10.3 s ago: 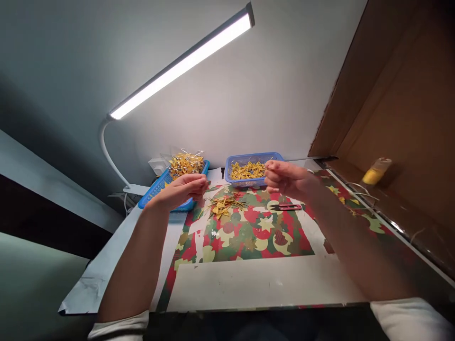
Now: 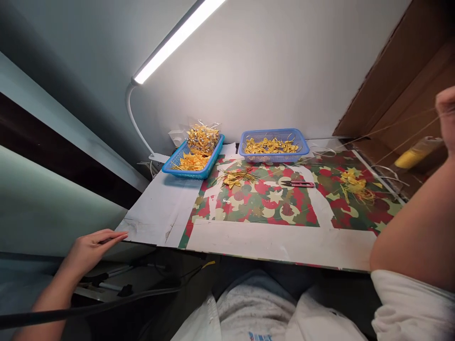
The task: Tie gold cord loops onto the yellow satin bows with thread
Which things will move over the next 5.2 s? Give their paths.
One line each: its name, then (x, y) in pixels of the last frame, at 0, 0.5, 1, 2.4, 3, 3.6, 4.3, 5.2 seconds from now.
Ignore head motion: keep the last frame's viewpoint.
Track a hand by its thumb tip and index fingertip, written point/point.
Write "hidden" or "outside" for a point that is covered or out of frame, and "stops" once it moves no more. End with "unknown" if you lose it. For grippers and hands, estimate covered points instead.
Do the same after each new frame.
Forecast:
thin yellow sewing thread: (387, 127) hidden hidden (238, 172) (270, 159) (259, 179) (259, 184) (263, 186)

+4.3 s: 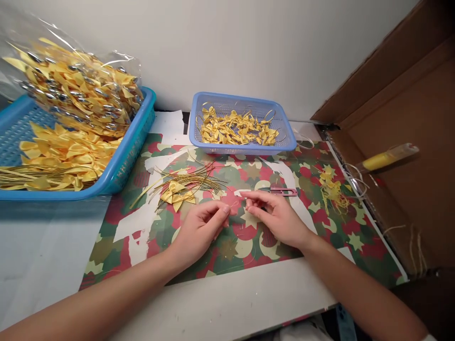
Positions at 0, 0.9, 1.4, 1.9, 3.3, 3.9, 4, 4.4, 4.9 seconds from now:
thin yellow sewing thread: (232, 207) (238, 213) (248, 213) (249, 210) (247, 205) (255, 212) (256, 211) (250, 210) (250, 208)
small steel sewing needle: (242, 198) (242, 210) hidden hidden hidden hidden hidden (255, 207) hidden
left hand: (232, 205)/(231, 221) (237, 213)/(236, 231) (252, 212)/(253, 195) (233, 221)/(245, 198) (246, 205)/(241, 223) (256, 212)/(250, 230) (255, 212)/(250, 230) (246, 207)/(243, 226) (246, 206)/(252, 210)
right hand: (248, 206)/(238, 198) (243, 206)/(243, 214) (247, 209)/(248, 220) (254, 206)/(259, 221) (250, 213)/(248, 207) (259, 207)/(262, 219) (261, 204)/(263, 217) (258, 206)/(258, 223) (251, 214)/(246, 229)

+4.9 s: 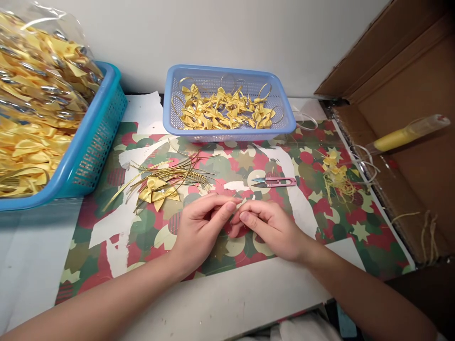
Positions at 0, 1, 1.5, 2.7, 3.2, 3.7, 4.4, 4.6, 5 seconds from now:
left hand: (234, 203)/(241, 206) (232, 208)/(229, 229) (235, 212)/(234, 233) stops
right hand: (238, 213)/(234, 229) (247, 208)/(251, 229) (243, 210)/(246, 232) (243, 210)/(247, 232) (242, 208)/(246, 231) stops

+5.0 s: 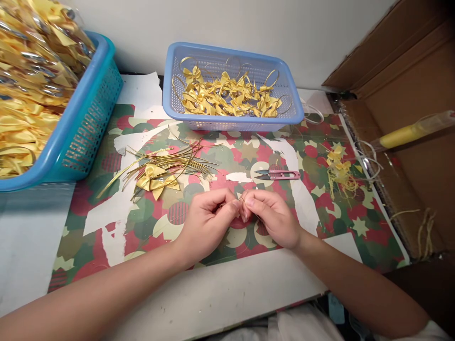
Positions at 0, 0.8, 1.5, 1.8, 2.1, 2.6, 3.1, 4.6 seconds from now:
thin yellow sewing thread: (240, 200) (240, 200) (241, 198) (241, 198) (242, 203) (242, 196) (234, 190) (241, 203)
left hand: (238, 201)/(238, 222) (237, 202)/(237, 224) (237, 201)/(241, 221) (238, 201)/(235, 222) (239, 202)/(234, 222) (235, 192)/(235, 214) (222, 180)/(231, 170) (239, 202)/(234, 218)
right hand: (245, 198)/(250, 220) (244, 199)/(250, 220) (246, 198)/(251, 220) (253, 193)/(248, 206) (247, 206)/(241, 213) (252, 204)/(246, 211) (254, 203)/(246, 209) (248, 203)/(248, 225)

